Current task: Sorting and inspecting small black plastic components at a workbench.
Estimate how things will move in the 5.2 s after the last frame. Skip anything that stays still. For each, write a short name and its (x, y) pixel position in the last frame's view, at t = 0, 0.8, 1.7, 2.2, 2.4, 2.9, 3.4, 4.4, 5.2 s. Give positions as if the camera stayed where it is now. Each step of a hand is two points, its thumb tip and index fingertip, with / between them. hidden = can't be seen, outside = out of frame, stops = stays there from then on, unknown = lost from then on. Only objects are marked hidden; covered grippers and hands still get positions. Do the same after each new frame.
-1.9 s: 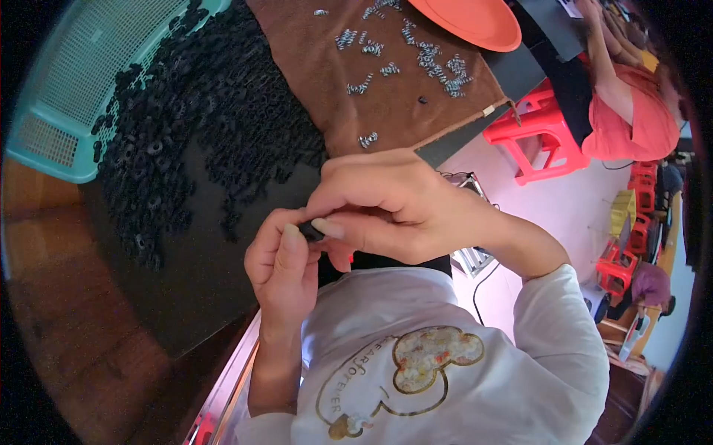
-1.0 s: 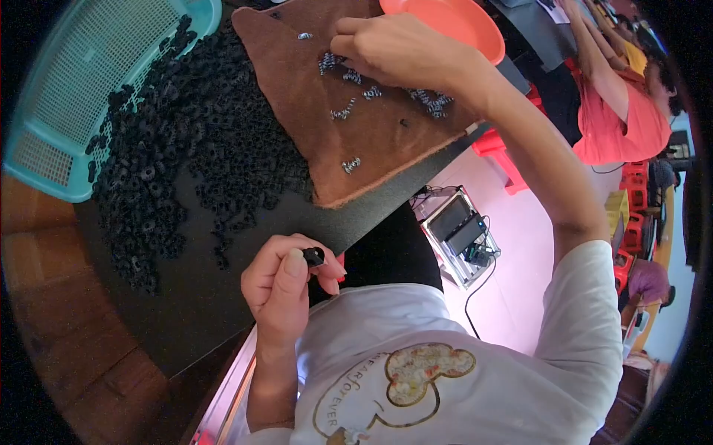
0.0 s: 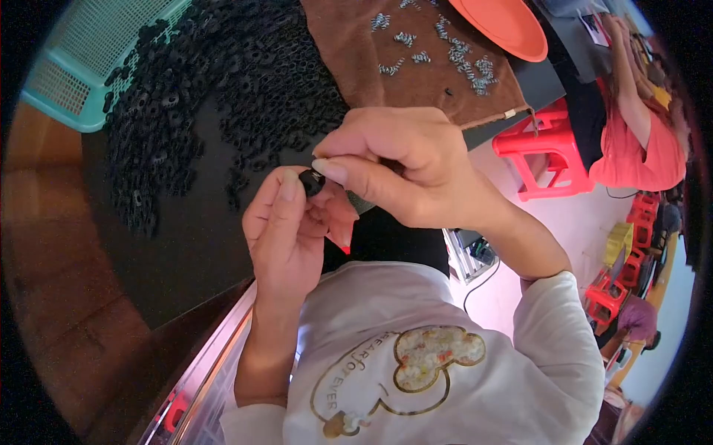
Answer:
black oval plastic housing: (311, 182) (286, 216) (248, 217) (258, 210) (265, 205) (295, 191) (297, 193) (319, 202) (315, 200)
small metal spring: (317, 174) (291, 215) (253, 216) (260, 207) (271, 205) hidden hidden hidden hidden
small black plastic insert: hidden hidden hidden (285, 168) (292, 177) (304, 181) (310, 187) (321, 194) (315, 191)
left hand: (278, 177)/(322, 183) (258, 214)/(290, 209) (223, 217)/(258, 218) (232, 210)/(264, 209) (236, 206)/(271, 206) (266, 187)/(304, 193) (266, 189)/(306, 193) (298, 195)/(324, 202) (297, 201)/(320, 199)
right hand: (338, 173)/(328, 161) (362, 173)/(354, 153) (314, 168)/(317, 155) (299, 182)/(294, 169) (308, 192)/(303, 177) (321, 191)/(315, 181) (326, 199)/(312, 178) (339, 200)/(344, 202) (332, 200)/(336, 199)

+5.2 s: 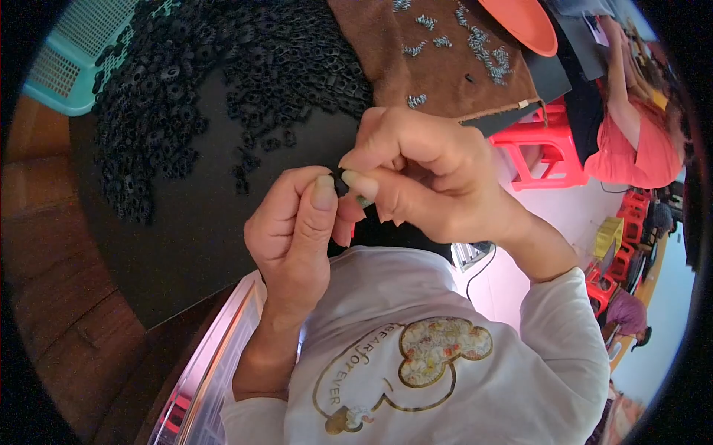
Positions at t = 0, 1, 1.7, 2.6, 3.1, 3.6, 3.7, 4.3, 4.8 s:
black oval plastic housing: (339, 184) (365, 184) (350, 175) (344, 174) (335, 185) (345, 205) (327, 192) (338, 201) (503, 8)
small black plastic insert: (342, 174) (373, 178) (357, 172) (348, 167) (343, 176) hidden hidden hidden hidden
left hand: (320, 184)/(342, 183) (359, 191)/(375, 190) (342, 191)/(352, 173) (327, 187)/(340, 166) (325, 194)/(348, 186) (332, 199)/(356, 201) (327, 199)/(349, 201) (329, 214)/(342, 220) (361, 217)/(362, 223)
right hand: (362, 184)/(366, 182) (378, 201)/(398, 165) (366, 188)/(359, 143) (359, 188)/(357, 146) (378, 201)/(383, 159) (361, 205)/(370, 186) (363, 226)/(373, 189) (378, 237)/(398, 200) outside/(507, 7)

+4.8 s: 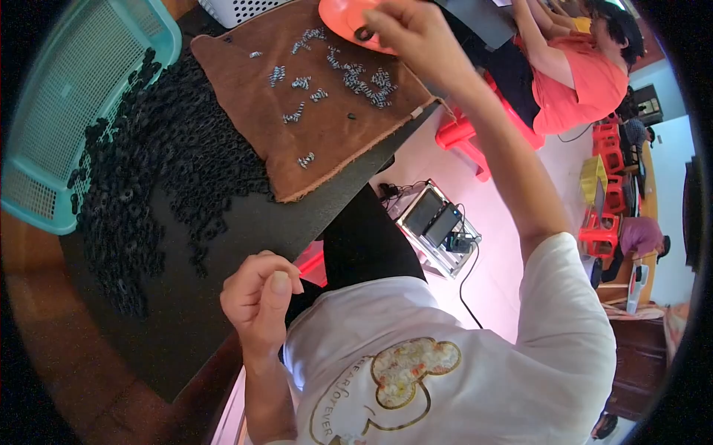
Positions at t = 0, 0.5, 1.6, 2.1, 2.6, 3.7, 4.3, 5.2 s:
black oval plastic housing: (364, 33) (346, 13) stops
black oval plastic housing: hidden hidden hidden hidden (193, 198) (224, 263) (227, 264) (216, 310)
left hand: (280, 272)/(290, 276) (293, 271)/(297, 274) (280, 270)/(281, 277) (273, 268)/(276, 274) (261, 268)/(268, 272) (221, 273)/(225, 257) (221, 276)/(230, 256) (183, 265)/(201, 243)
right hand: (362, 23)/(363, 32) (388, 20)/(394, 24) (171, 185)/(173, 174) (159, 179)/(157, 169) (206, 207)/(192, 193) (163, 162)/(168, 143) (166, 148)/(170, 138) (190, 227)/(174, 216)

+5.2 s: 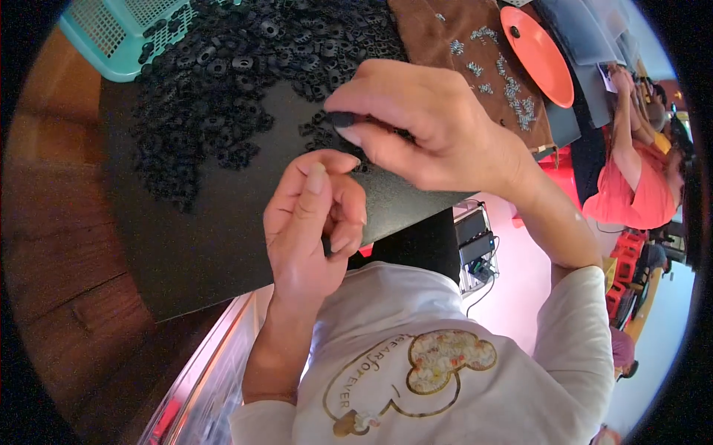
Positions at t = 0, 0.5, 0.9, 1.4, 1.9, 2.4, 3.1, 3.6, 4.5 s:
black oval plastic housing: (326, 245) (329, 248) (332, 255) (342, 257) (343, 263) (337, 257) (315, 237) (334, 235) (373, 232)
black oval plastic housing: (342, 119) (344, 185) (349, 187) (366, 194) (366, 204) (541, 50) (535, 65) stops
left hand: (307, 174)/(345, 160) (312, 182)/(342, 163) (330, 192)/(353, 177) (343, 197)/(372, 196) (346, 201)/(376, 204) (333, 193)/(372, 196) (244, 161)/(330, 123) (245, 176)/(330, 120) (333, 217)/(368, 204)
right hand: (362, 135)/(348, 111) (376, 200)/(346, 163) (376, 207)/(360, 154) (379, 212)/(374, 166) (382, 220)/(407, 193) (542, 54)/(547, 48) (398, 235)/(370, 228) (349, 256)/(342, 237) (391, 244)/(384, 215)

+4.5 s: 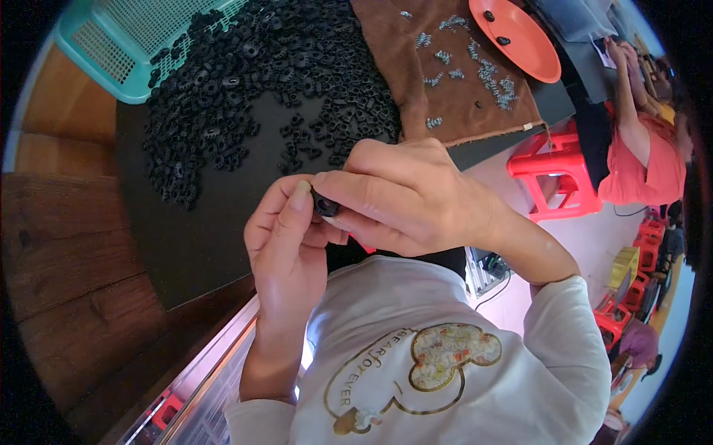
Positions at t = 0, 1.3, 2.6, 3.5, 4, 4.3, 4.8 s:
black oval plastic housing: (325, 204) (338, 193) (322, 178) (256, 196) (266, 199) (268, 197) (275, 194)
small metal spring: hidden hidden (328, 172) (255, 188) (268, 192) (269, 190) (278, 188)
left hand: (290, 192)/(324, 182) (320, 187)/(343, 195) (296, 182)/(326, 177) (236, 201)/(266, 201) (244, 199)/(270, 204) (248, 198)/(272, 202) (256, 199)/(281, 194)
right hand: (347, 216)/(325, 184) (455, 88)/(454, 79) (335, 161)/(342, 158) (384, 144)/(378, 131) (342, 147)/(344, 138) (330, 154)/(323, 144) (323, 157)/(308, 145)

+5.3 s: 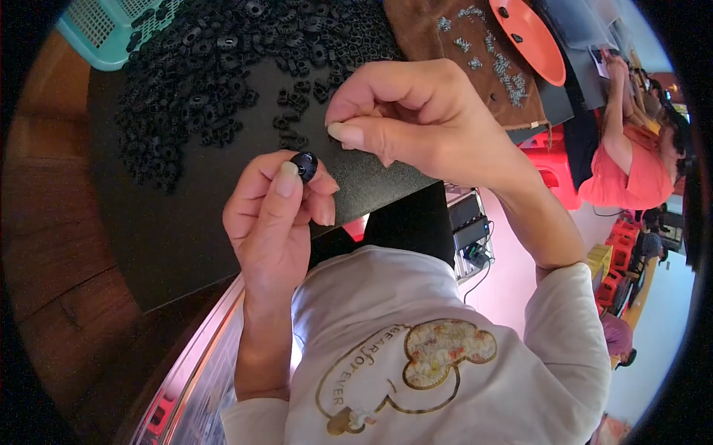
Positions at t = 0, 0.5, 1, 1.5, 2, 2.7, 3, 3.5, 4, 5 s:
black oval plastic housing: (303, 168) (325, 177) (332, 179) (337, 188) (338, 188) (343, 189) (342, 184) (340, 185) (336, 176) (347, 187)
small metal spring: (309, 166) (332, 173) hidden hidden hidden hidden hidden hidden hidden hidden
small black plastic insert: hidden (341, 160) (349, 169) (351, 180) (353, 180) (355, 182) (351, 174) (349, 175) (344, 165) hidden
left hand: (278, 173)/(309, 167) (300, 182)/(321, 159) (312, 182)/(326, 161) (319, 188)/(336, 164) (322, 190)/(333, 167) (336, 194)/(340, 169) (332, 190)/(342, 170) (337, 190)/(339, 170) (328, 183)/(337, 168) (333, 189)/(357, 185)
right hand: (343, 140)/(348, 133) (359, 160)/(356, 155) (364, 167)/(366, 171) (364, 178)/(369, 185) (368, 177)/(374, 184) (372, 174)/(378, 180) (372, 172)/(374, 174) (364, 175)/(367, 177) (358, 167)/(355, 160) (363, 201)/(383, 174)

